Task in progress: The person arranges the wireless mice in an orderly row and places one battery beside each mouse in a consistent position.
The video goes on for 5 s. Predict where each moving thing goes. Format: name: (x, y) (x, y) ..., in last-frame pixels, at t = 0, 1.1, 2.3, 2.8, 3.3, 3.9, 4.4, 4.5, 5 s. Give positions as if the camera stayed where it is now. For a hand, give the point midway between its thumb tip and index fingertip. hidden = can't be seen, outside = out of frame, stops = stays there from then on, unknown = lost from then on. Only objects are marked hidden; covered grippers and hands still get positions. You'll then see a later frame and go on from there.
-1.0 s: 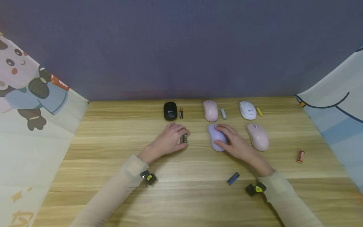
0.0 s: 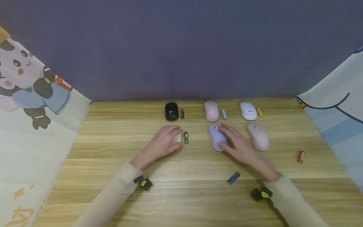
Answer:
dark blue battery: (234, 178) (234, 178) (231, 176) (229, 167) (228, 151) (232, 139) (233, 136) stops
right hand: (221, 137) (231, 166) (232, 180) (231, 171) (229, 153) (232, 140) (234, 137) stops

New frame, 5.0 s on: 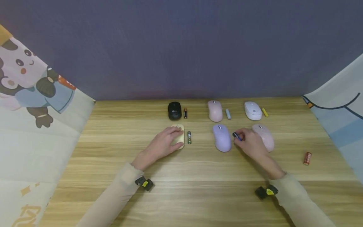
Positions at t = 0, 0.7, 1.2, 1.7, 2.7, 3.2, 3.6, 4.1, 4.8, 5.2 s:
right hand: (239, 137) (236, 134) (237, 134) (237, 134) (248, 133) (271, 134) (287, 140) (299, 146) (308, 150) (308, 151)

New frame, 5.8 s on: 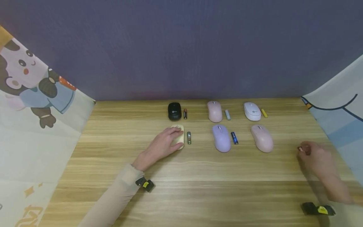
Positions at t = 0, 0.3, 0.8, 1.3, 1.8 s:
red battery: (301, 149) (296, 144) (278, 136) (275, 136) hidden
right hand: (306, 149) (299, 144) (282, 136) (279, 136) unknown

